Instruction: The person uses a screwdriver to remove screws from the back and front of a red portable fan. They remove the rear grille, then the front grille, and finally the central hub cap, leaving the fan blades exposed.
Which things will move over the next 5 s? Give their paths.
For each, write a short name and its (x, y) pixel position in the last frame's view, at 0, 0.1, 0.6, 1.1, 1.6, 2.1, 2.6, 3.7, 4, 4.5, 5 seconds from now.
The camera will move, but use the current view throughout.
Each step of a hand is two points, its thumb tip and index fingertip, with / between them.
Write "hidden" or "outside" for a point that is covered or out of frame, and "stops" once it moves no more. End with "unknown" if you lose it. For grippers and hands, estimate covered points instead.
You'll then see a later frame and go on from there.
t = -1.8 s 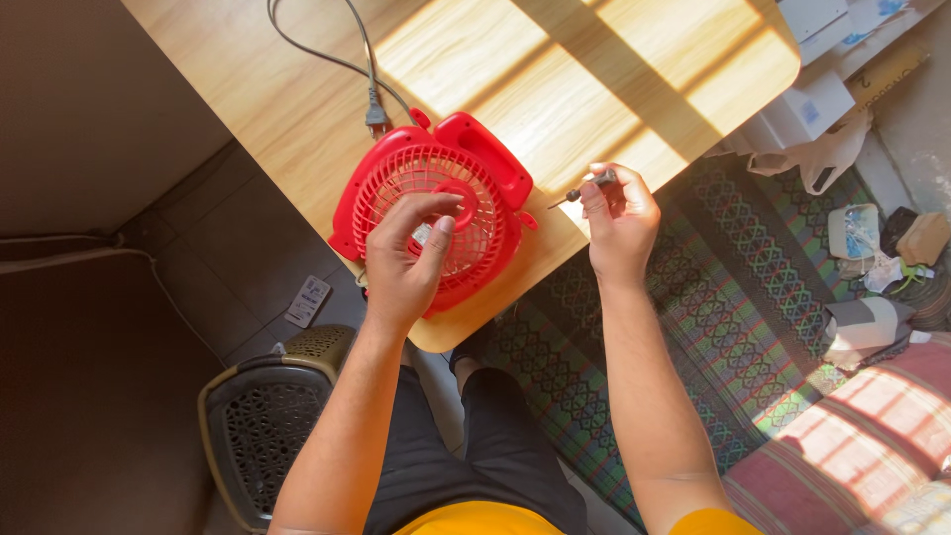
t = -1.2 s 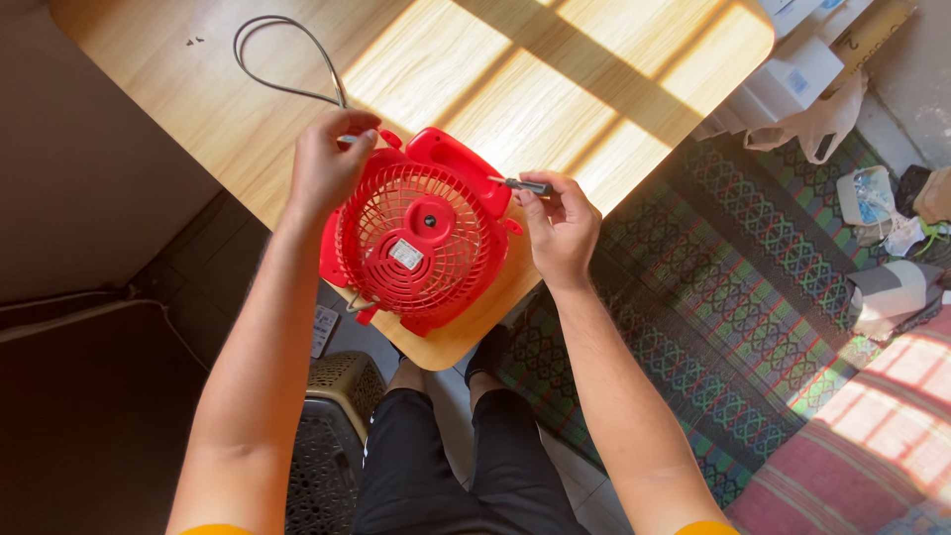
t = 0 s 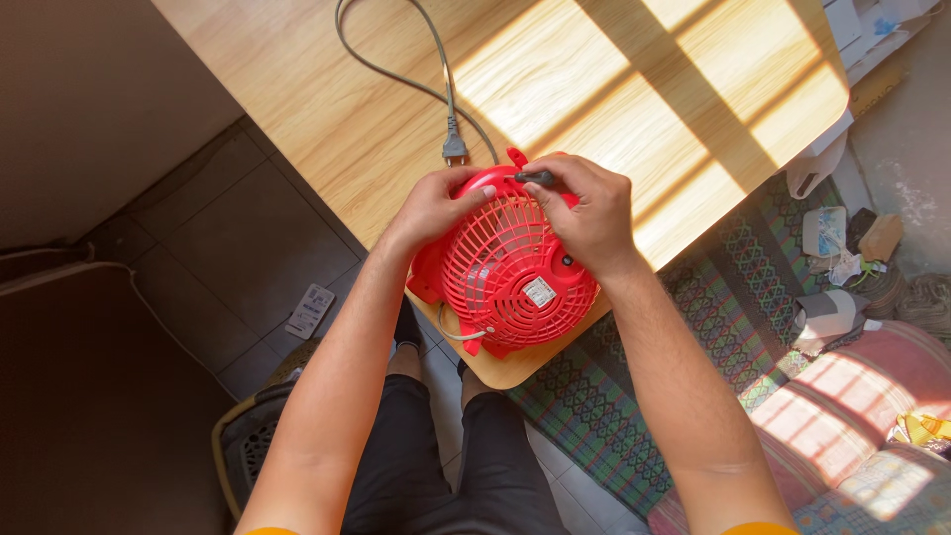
small dark screwdriver: (536, 177) (534, 175) (513, 175) (537, 160) (519, 176) (524, 181) (515, 183) (510, 184) (514, 181) (513, 178) (503, 183)
left hand: (490, 191)/(486, 177) (486, 189)/(486, 177) (421, 192)/(443, 184) (489, 176)/(487, 147) (489, 185)/(492, 169) stops
right hand: (527, 186)/(528, 166) (523, 181)/(527, 162) (506, 182)/(507, 164) (531, 167)/(533, 150) (517, 178)/(513, 165) (523, 187)/(517, 166) (509, 184)/(505, 167) (515, 188)/(508, 173) (517, 188)/(509, 171) (511, 184)/(522, 177) (505, 200)/(497, 187)

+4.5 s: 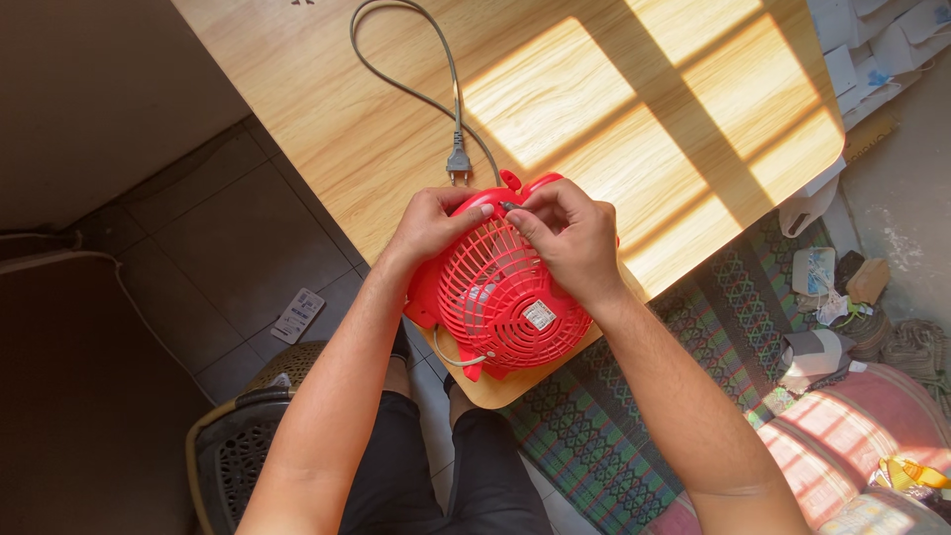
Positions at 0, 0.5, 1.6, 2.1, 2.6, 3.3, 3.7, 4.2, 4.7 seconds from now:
red portable fan: (502, 278) (504, 279) (501, 280) (502, 280) (503, 276) (535, 289) (607, 332) (636, 343) (634, 335)
small dark screwdriver: (516, 208) (506, 213) (506, 213) (512, 218) (511, 214) (559, 265) (593, 289) stops
left hand: (490, 209)/(487, 200) (491, 209)/(490, 200) (491, 212)/(489, 201) (492, 215)/(489, 201) (492, 214)/(485, 202) (512, 252)/(487, 227) (562, 301)/(533, 258) (564, 311)/(538, 258) (561, 309)/(532, 259)
right hand: (513, 213)/(524, 207) (507, 230)/(499, 218) (522, 231)/(508, 210) (511, 226)/(515, 212) (519, 235)/(514, 215) (565, 274)/(565, 253) (603, 294)/(598, 277) (611, 310)/(608, 296) (613, 293)/(591, 289)

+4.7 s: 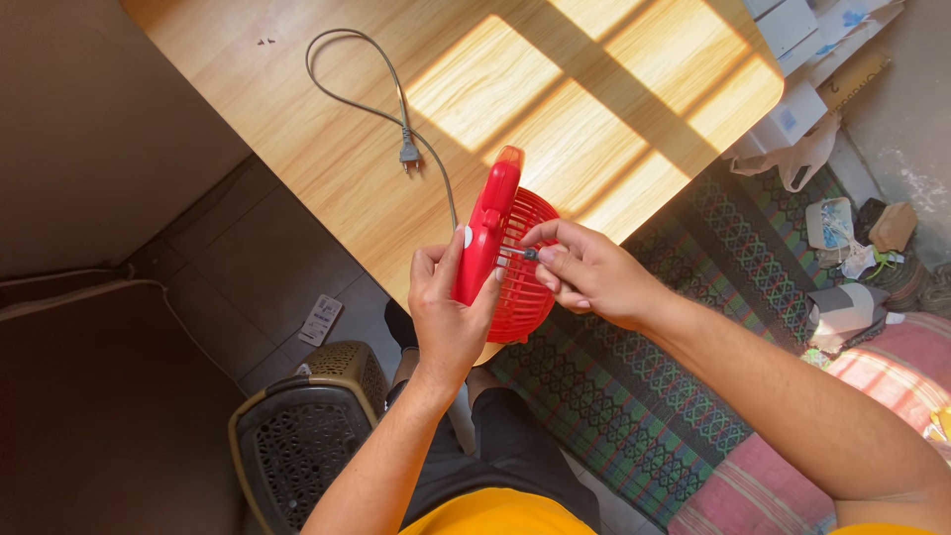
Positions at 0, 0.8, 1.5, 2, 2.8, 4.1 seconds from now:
red portable fan: (502, 256) (500, 266) (495, 264) (501, 258) (506, 265) (453, 253)
small dark screwdriver: (529, 254) (510, 253) (522, 247) (518, 249) (522, 246) (456, 224)
left hand: (496, 272)/(462, 229) (482, 270)/(454, 225) (475, 262)/(444, 224) (480, 263)/(448, 223) (494, 265)/(460, 232) (413, 222)/(406, 204)
right hand: (542, 252)/(523, 252) (523, 259)/(516, 245) (528, 247)/(523, 241) (539, 259)/(528, 274) (543, 255)/(523, 233) (444, 237)/(455, 214)

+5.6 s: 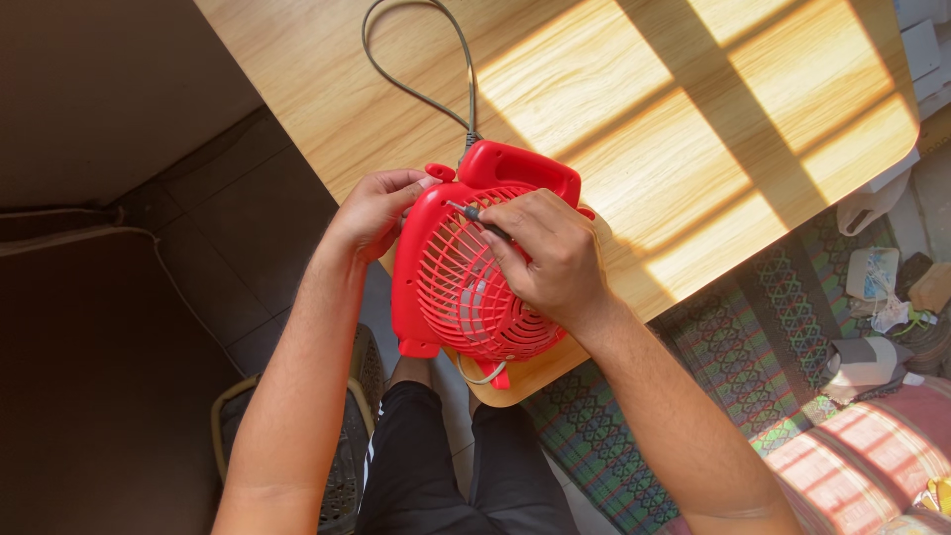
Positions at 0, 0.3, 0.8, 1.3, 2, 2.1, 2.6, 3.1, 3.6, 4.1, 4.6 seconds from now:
red portable fan: (484, 265) (486, 266) (490, 268) (502, 273) (525, 277) (528, 276) (529, 276) (510, 270) stops
small dark screwdriver: (478, 217) (468, 213) (475, 218) (517, 244) (539, 249) (542, 243) (548, 248) (512, 235) (502, 230) (493, 222) (482, 214)
left hand: (428, 179)/(443, 181) (429, 178)/(445, 184) (434, 180)/(449, 186) (446, 194)/(460, 200) (467, 201)/(481, 202) (467, 199)/(481, 201) (472, 200)/(483, 201) (445, 192)/(460, 196) (440, 193)/(454, 196) stops
right hand: (487, 231)/(489, 216) (479, 229)/(479, 211) (491, 249)/(483, 229) (524, 267)/(542, 249) (563, 258)/(561, 245) (570, 252)/(559, 258) (564, 275)/(560, 262) (530, 259)/(530, 245) (515, 247)/(517, 228) (502, 245)/(503, 226) (488, 235)/(486, 216)

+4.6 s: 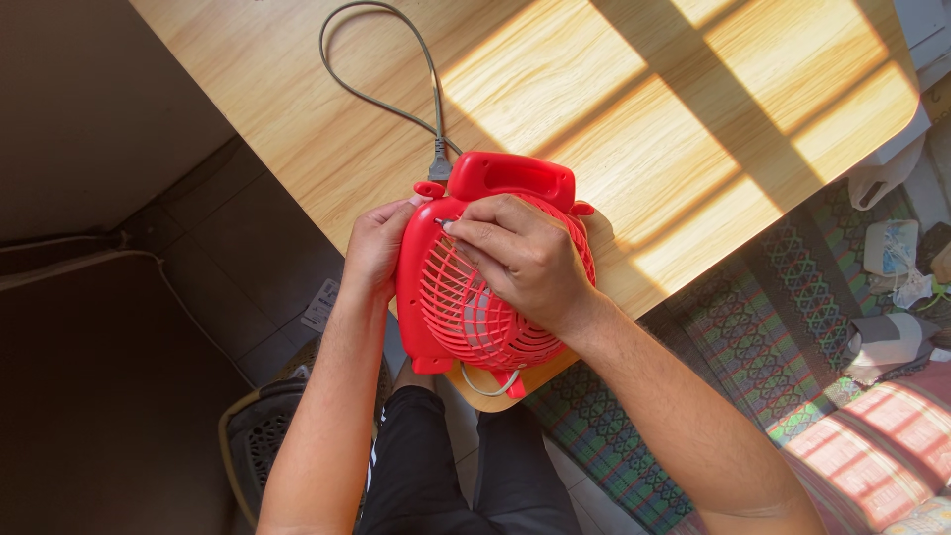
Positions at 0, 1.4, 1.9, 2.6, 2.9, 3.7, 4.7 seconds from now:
red portable fan: (492, 270) (494, 271) (494, 268) (501, 272) (503, 271) (500, 269) (503, 286)
small dark screwdriver: (449, 224) (478, 239) (450, 219) (458, 218) (474, 220) (477, 218) (443, 185)
left hand: (414, 197)/(432, 202) (425, 199)/(442, 201) (425, 191)/(443, 197) (430, 189)/(449, 194) (431, 189)/(448, 194) (424, 187)/(439, 192) (319, 105)/(316, 95)
right hand: (458, 244)/(452, 226) (484, 254)/(479, 219) (484, 242)/(454, 219) (479, 239)/(462, 223) (497, 250)/(469, 233) (500, 233)/(499, 219) (466, 178)/(464, 166)

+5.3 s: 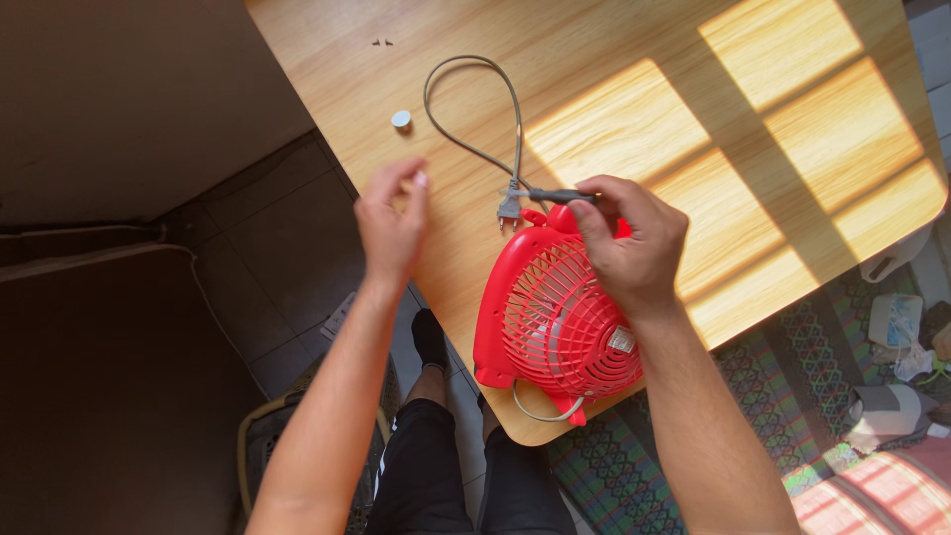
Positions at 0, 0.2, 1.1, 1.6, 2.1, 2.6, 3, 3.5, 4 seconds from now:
red portable fan: (562, 315) (559, 305) (561, 297) (558, 295) (554, 295) (553, 294) (553, 294) (569, 302) (674, 358)
small dark screwdriver: (553, 195) (581, 229) (544, 251) (542, 243) (542, 240) (544, 243) (541, 243) (567, 260) (680, 344)
left hand: (419, 176)/(422, 161) (498, 241)/(497, 225) (504, 253)/(501, 230) (501, 251)/(503, 232) (500, 251)/(500, 231) (499, 252)/(500, 231) (497, 251)/(501, 232) (517, 263)/(512, 238) (627, 343)/(611, 296)
right hand: (574, 197)/(584, 183) (594, 216)/(613, 215) (536, 263)/(555, 253) (541, 258)/(550, 238) (543, 255)/(552, 237) (545, 253)/(559, 239) (543, 255)/(553, 242) (577, 277)/(587, 266) (683, 348)/(686, 331)

